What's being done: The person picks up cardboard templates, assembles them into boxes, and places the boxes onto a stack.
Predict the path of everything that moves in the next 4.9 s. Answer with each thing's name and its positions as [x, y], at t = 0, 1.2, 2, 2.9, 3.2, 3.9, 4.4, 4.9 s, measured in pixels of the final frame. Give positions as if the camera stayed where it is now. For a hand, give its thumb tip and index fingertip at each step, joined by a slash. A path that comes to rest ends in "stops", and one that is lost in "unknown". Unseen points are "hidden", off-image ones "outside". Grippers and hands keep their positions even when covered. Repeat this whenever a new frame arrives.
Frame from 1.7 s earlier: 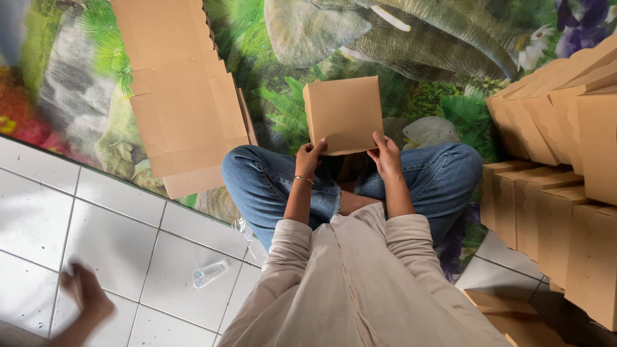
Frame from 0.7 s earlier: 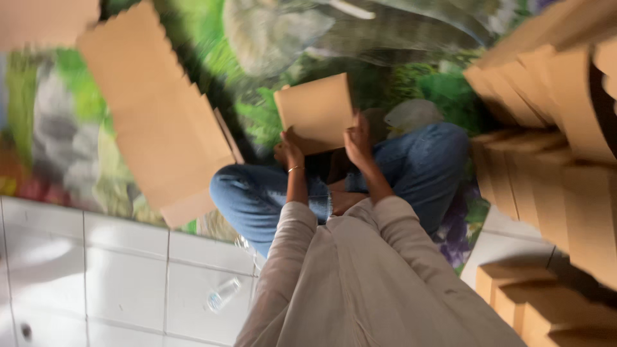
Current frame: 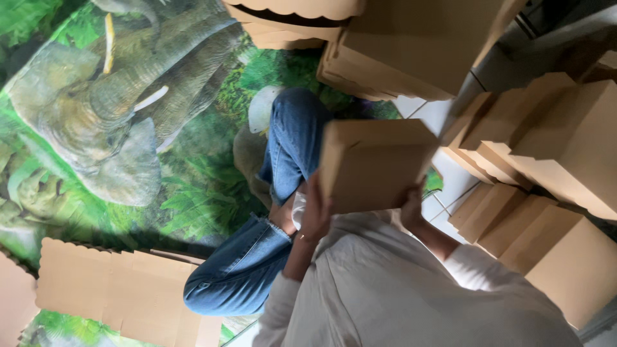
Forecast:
closed brown cardboard box: [374, 166] [426, 101] stops
scalloped cardboard box template: [130, 292] [130, 292] [132, 60] [77, 203] [156, 145] [160, 127] [153, 130] [179, 141]
left hand: [332, 196]/[315, 170] [360, 190]/[365, 183] [193, 169]/[187, 164] [185, 206]/[153, 208] [246, 164]/[243, 153] [221, 170]/[227, 170] [222, 190]/[214, 197] [187, 166]/[209, 161]
right hand: [408, 192]/[422, 173] [387, 201]/[383, 193] [196, 159]/[188, 148] [200, 207]/[181, 215] [254, 155]/[242, 156] [240, 145]/[242, 142] [242, 146]/[245, 146] [216, 128]/[220, 127]

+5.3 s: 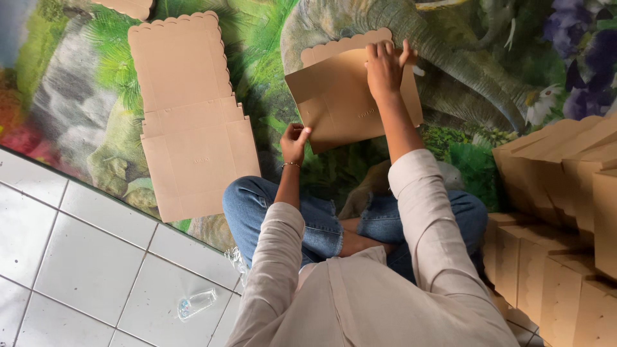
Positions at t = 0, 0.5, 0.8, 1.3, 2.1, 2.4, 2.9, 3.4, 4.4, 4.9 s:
scalloped cardboard box template: [353, 93] [357, 88] [356, 82] [354, 89] [349, 137] [353, 122] [358, 105] [355, 99] [355, 94] [356, 92]
left hand: [311, 128]/[306, 130] [325, 124]/[302, 123] [349, 138]/[303, 116] [325, 136]/[304, 126] [296, 150]/[275, 147] [309, 152]/[300, 140] [352, 139]/[332, 118] [348, 139]/[334, 119] [348, 131]/[335, 112] [333, 120]/[326, 104]
right hand: [369, 61]/[373, 52] [350, 104]/[358, 84] [345, 107]/[349, 88] [395, 99]/[422, 88] [391, 174]/[408, 158] [387, 161]/[395, 148] [365, 141]/[385, 121] [354, 140]/[372, 121] [352, 140]/[376, 121] [372, 114]/[387, 99]

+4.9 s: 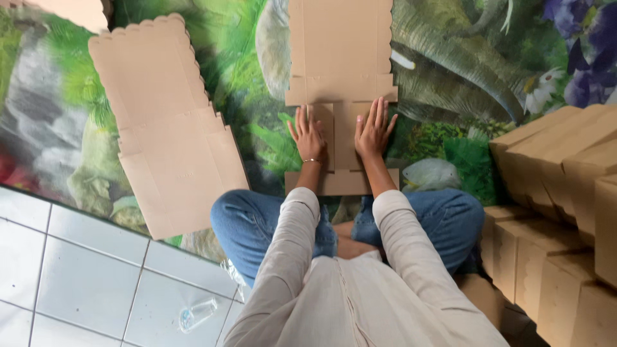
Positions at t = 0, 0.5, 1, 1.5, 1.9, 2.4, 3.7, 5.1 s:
scalloped cardboard box template: [341, 93] [340, 98] [346, 87] [346, 87] [345, 85] [345, 87] [334, 84] [335, 128]
left hand: [319, 123]/[311, 107] [295, 185]/[282, 180] [311, 182]/[305, 159] [319, 177]/[312, 158] [338, 186]/[313, 157] [318, 144]/[312, 118] [327, 97]/[309, 78] [340, 169]/[349, 160]
right hand: [360, 116]/[375, 99] [373, 186]/[403, 168] [368, 182]/[376, 162] [358, 191]/[364, 163] [343, 193]/[361, 162] [357, 137]/[370, 122] [329, 96]/[357, 74] [367, 186]/[364, 163]

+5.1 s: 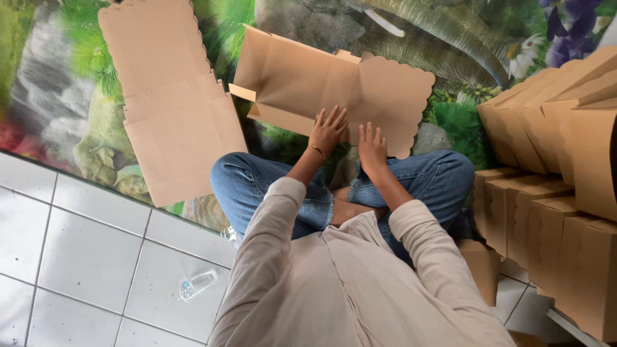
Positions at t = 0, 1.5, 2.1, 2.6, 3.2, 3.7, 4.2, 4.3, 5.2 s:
scalloped cardboard box template: [333, 92] [292, 94] [294, 89] [289, 93] [332, 66] stops
left hand: [338, 132]/[347, 122] [316, 146]/[320, 134] [314, 121]/[312, 122] [352, 140]/[316, 139] [309, 125]/[296, 101] [316, 146]/[315, 136] [319, 140]/[315, 135] [318, 139]/[311, 136] [325, 151]/[321, 155]
right hand: [365, 151]/[362, 126] [336, 142]/[335, 137] [355, 139]/[365, 135] [352, 156]/[360, 157] [335, 146]/[335, 145] [331, 144]/[328, 137] [360, 139]/[358, 134] [359, 135]/[361, 132] [347, 128]/[342, 122]

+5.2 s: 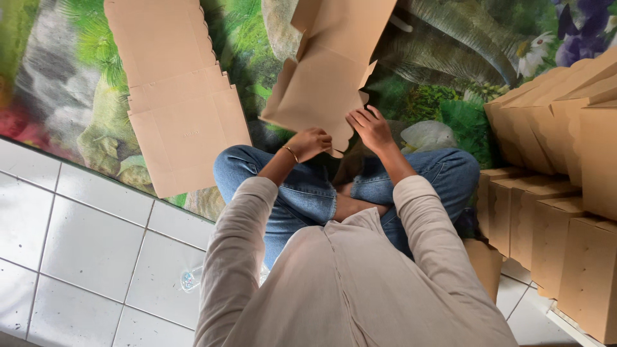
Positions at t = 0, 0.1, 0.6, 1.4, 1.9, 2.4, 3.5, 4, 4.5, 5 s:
scalloped cardboard box template: [333, 56] [344, 54] [371, 78] [370, 79] [322, 70] [324, 65] [324, 68] [336, 79] stops
left hand: [328, 144]/[324, 148] [313, 136]/[314, 137] [316, 134]/[314, 129] [333, 131]/[302, 126] [328, 124]/[305, 102] [337, 152]/[302, 136] [293, 134]/[295, 134] [360, 171]/[353, 154] [356, 151]/[356, 151] [357, 151]/[352, 150]
right hand: [351, 120]/[347, 114] [349, 119]/[349, 117] [326, 134]/[323, 129] [331, 119]/[338, 114] [375, 98]/[373, 84] [381, 135]/[380, 124] [356, 140]/[365, 148] [357, 145]/[362, 158] [359, 148]/[364, 149] [357, 148]/[360, 156]

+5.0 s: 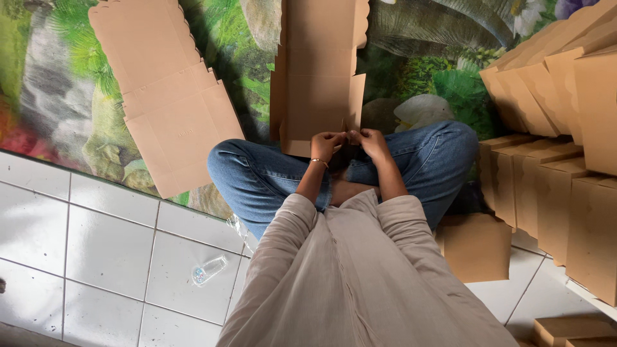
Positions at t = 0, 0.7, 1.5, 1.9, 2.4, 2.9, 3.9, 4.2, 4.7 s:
scalloped cardboard box template: [319, 64] [317, 64] [321, 61] [320, 63] [321, 66] [319, 63] [328, 61] [331, 61] [336, 54]
left hand: [349, 134]/[344, 133] [342, 132]/[343, 132] [346, 135]/[347, 130] [345, 135]/[347, 130] [347, 136]/[348, 129] [350, 134]/[350, 128] [297, 127]/[298, 125] [296, 127]/[296, 125] [305, 131]/[307, 129]
right hand: [349, 130]/[353, 138] [345, 133]/[349, 135] [345, 135]/[349, 137] [350, 136]/[354, 135] [346, 138]/[349, 135] [347, 136]/[348, 135] [294, 157]/[308, 142] [295, 151]/[297, 138] [312, 133]/[312, 130]

